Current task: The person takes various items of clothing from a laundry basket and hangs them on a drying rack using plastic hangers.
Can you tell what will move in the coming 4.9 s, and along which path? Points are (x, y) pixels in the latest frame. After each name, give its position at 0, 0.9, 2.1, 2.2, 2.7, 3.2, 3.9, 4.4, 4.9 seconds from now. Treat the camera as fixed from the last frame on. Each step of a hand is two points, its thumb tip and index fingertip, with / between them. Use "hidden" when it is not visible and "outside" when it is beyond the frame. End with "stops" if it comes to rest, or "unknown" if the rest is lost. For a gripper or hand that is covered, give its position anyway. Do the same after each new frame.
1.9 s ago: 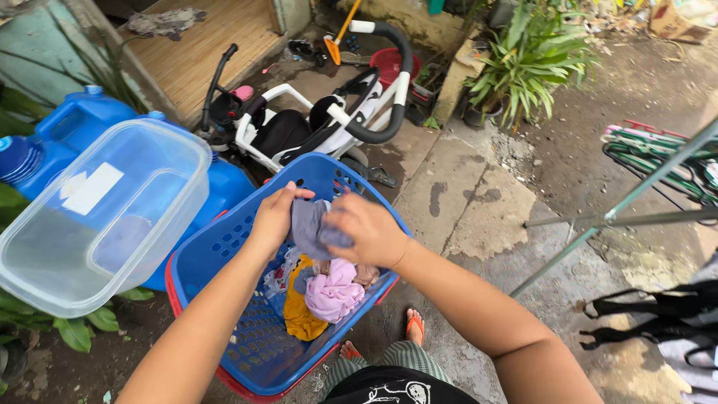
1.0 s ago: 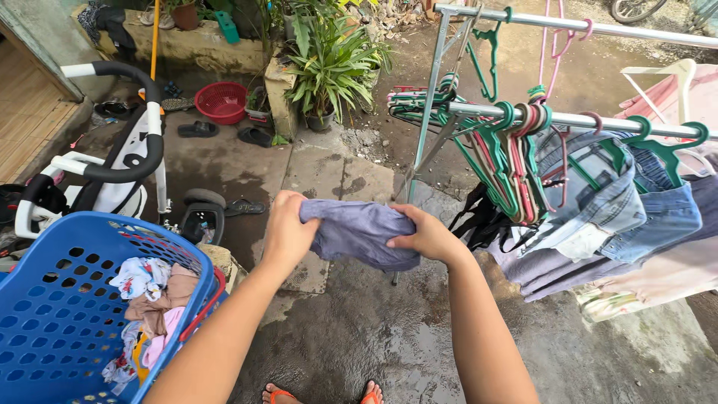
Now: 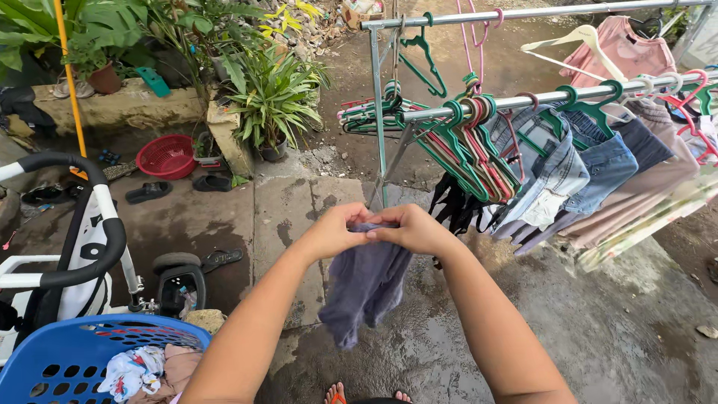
purple-grey top: (365, 281) (377, 262) (359, 257) (359, 255) (357, 244) (372, 282) (381, 263) (398, 284) (438, 307)
tan plastic hanger: hidden hidden (492, 143) (489, 136) (556, 164) (416, 223) (370, 213) (411, 230) (472, 238)
left hand: (374, 238)/(378, 215) (332, 206)/(335, 205) (370, 173)/(364, 172) (365, 173)/(361, 171) (351, 184)/(358, 174) (408, 219)/(404, 212) (342, 198)/(348, 189) (360, 218)/(375, 191) (410, 213)/(420, 207)
right hand: (373, 237)/(368, 228) (442, 235)/(441, 232) (474, 144)/(479, 141) (479, 143)/(485, 138) (569, 172)/(585, 163) (428, 239)/(433, 224) (441, 248)/(461, 256) (448, 244)/(436, 223) (499, 258)/(493, 237)

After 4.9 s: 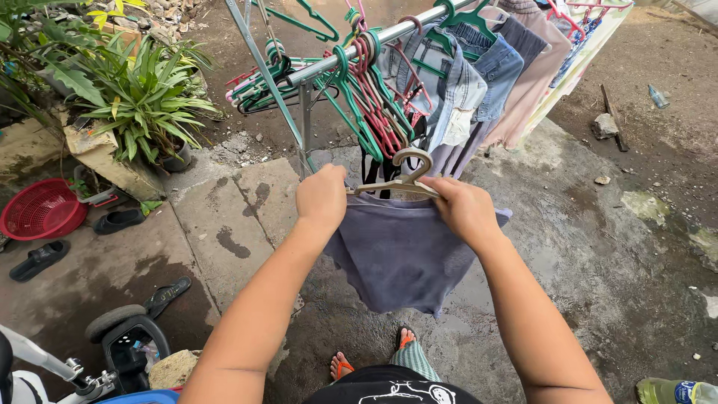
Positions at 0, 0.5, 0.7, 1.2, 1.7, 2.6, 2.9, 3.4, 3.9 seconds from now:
purple-grey top: (398, 252) (438, 229) (458, 215) (441, 185) (453, 184) (354, 169) (371, 178) stops
tan plastic hanger: (402, 187) (473, 163) (494, 146) (452, 107) (482, 85) (382, 61) stops
bunch of green and pink hangers: (365, 107) (365, 107) (366, 84) (358, 93) (336, 104) (367, 102) stops
left hand: (337, 182)/(345, 172) (429, 143)/(426, 143) (414, 129)/(423, 108) (385, 116)/(401, 94) (364, 122)/(360, 118) (351, 143)/(356, 125) (283, 223)/(284, 201) outside outside
right hand: (432, 196)/(421, 178) (496, 172)/(497, 175) (512, 152)/(512, 162) (466, 118)/(469, 126) (499, 98)/(501, 113) (382, 87)/(389, 74) (319, 145)/(315, 125) outside outside

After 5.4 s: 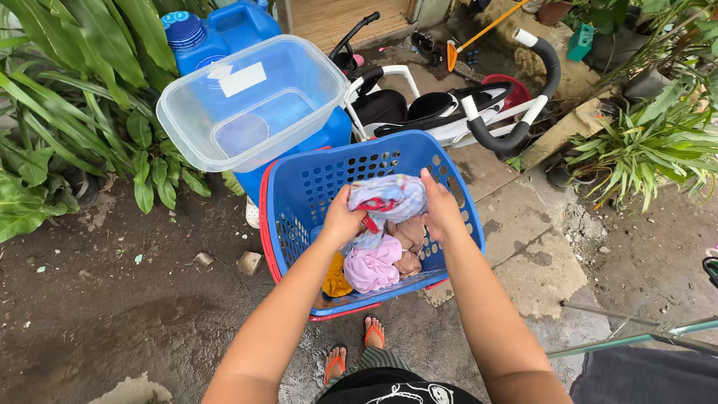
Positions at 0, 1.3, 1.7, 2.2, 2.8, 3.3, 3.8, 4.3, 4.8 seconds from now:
light blue baby shirt with red trim: (387, 200) (334, 225) (381, 201) (563, 285) (667, 383) (680, 371) (703, 390) (667, 365) (677, 375)
left hand: (371, 212)/(365, 189) (326, 220)/(321, 205) (361, 175)/(373, 185) (596, 247)/(603, 231) (699, 363)/(711, 358) outside outside/(716, 351) outside outside
right hand: (426, 172)/(415, 184) (335, 230)/(335, 210) (390, 190)/(396, 185) (631, 289)/(621, 278) outside outside outside outside (712, 396)/(705, 382)

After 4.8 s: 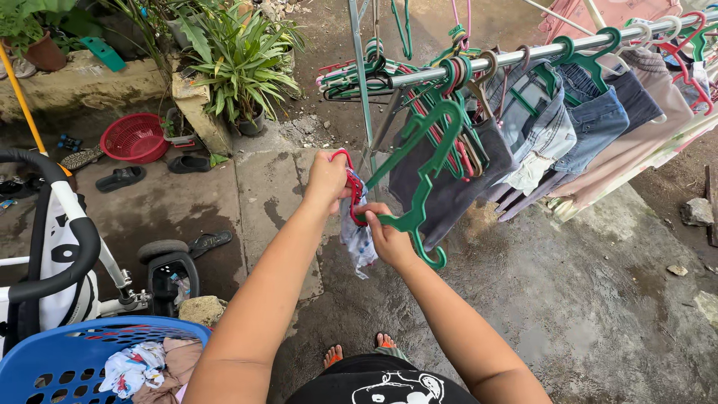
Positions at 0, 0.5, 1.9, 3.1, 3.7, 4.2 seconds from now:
light blue baby shirt with red trim: (357, 219) (338, 220) (538, 324) (691, 180) outside outside
green plastic hanger: (417, 185) (355, 188) (548, 291) outside outside outside
left hand: (342, 153)/(343, 160) (323, 160)/(319, 158) (487, 224)/(498, 222) (673, 171)/(623, 108) (700, 61)/(701, 41) outside
right hand: (368, 214)/(362, 208) (366, 227)/(372, 225) (577, 354)/(605, 374) outside outside outside

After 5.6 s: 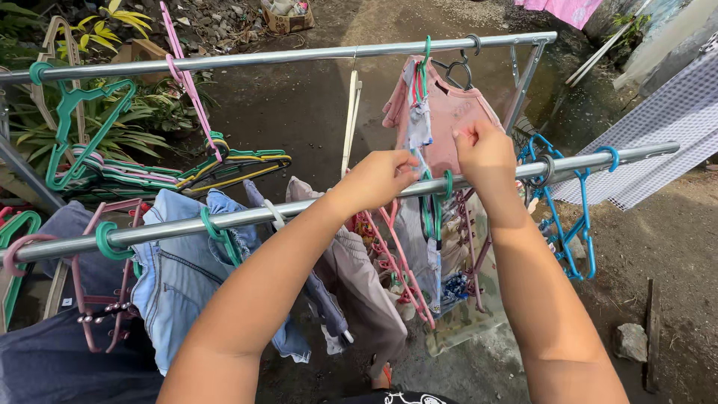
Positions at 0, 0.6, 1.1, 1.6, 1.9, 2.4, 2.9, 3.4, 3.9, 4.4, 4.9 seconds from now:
pale blue dark-collared shirt on green hanger: (424, 241) (419, 245) (390, 254) (375, 117) (377, 117) (371, 114) stops
cream plastic hanger: (351, 118) (351, 118) (351, 118) (351, 118) (351, 118) (355, 106) (254, 119) stops
pink clip hanger with socks: (393, 264) (393, 264) (393, 264) (393, 264) (393, 264) (393, 264) (393, 264) (367, 273) (342, 271) (357, 265) (331, 133)
left hand: (417, 178)/(416, 166) (383, 204)/(387, 185) (365, 174)/(360, 164) (380, 118)/(392, 93) (372, 118)/(389, 95) (332, 128)/(346, 110) (288, 147)/(287, 121) (348, 224)/(349, 182) (311, 220)/(311, 198) (298, 212)/(308, 195) (264, 158)/(240, 121)
right hand: (457, 134)/(467, 139) (449, 262)/(454, 260) (417, 234)/(423, 233) (396, 118)/(401, 99) (389, 115)/(391, 100) (368, 160)/(376, 140) (301, 165)/(295, 141) (362, 217)/(359, 229) (369, 243)/(365, 239) (379, 241)/(375, 243) (337, 100)/(332, 89)

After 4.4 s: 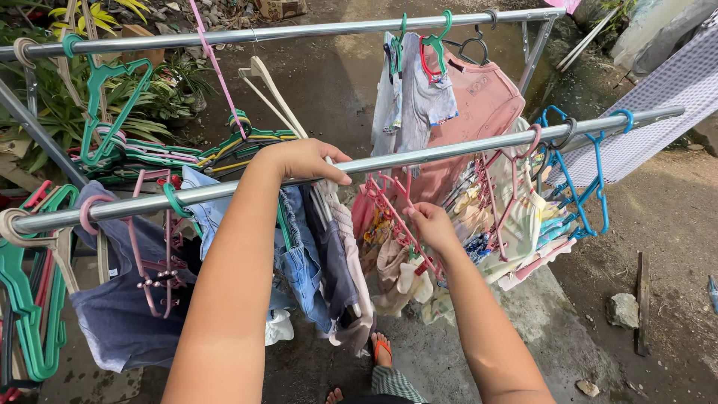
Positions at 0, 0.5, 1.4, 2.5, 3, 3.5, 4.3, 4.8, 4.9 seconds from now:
pink clip hanger with socks: (395, 230) (354, 112) (347, 96) stops
dusty pink garment on white hanger: (350, 264) (350, 264) (347, 254) (342, 220) (309, 118) (308, 102) stops
dark grey garment on white hanger: (333, 264) (333, 264) (333, 264) (333, 264) (333, 264) (302, 248) (302, 285) (305, 263) (299, 235)
left hand: (344, 178)/(347, 165) (302, 131)/(277, 96) (348, 177)/(335, 160) (275, 189)/(274, 168) (274, 191)/(272, 165) (272, 192)/(271, 165) (169, 197)/(164, 174) (188, 176)/(171, 179) (183, 161)/(172, 181)
right hand: (408, 210)/(403, 213) (357, 79)/(351, 68) (350, 188)/(344, 196) (334, 175)/(337, 165) (302, 77)/(302, 63) (300, 161)/(301, 163) (312, 260)/(311, 259) (300, 200)/(296, 197) (290, 177)/(290, 175)

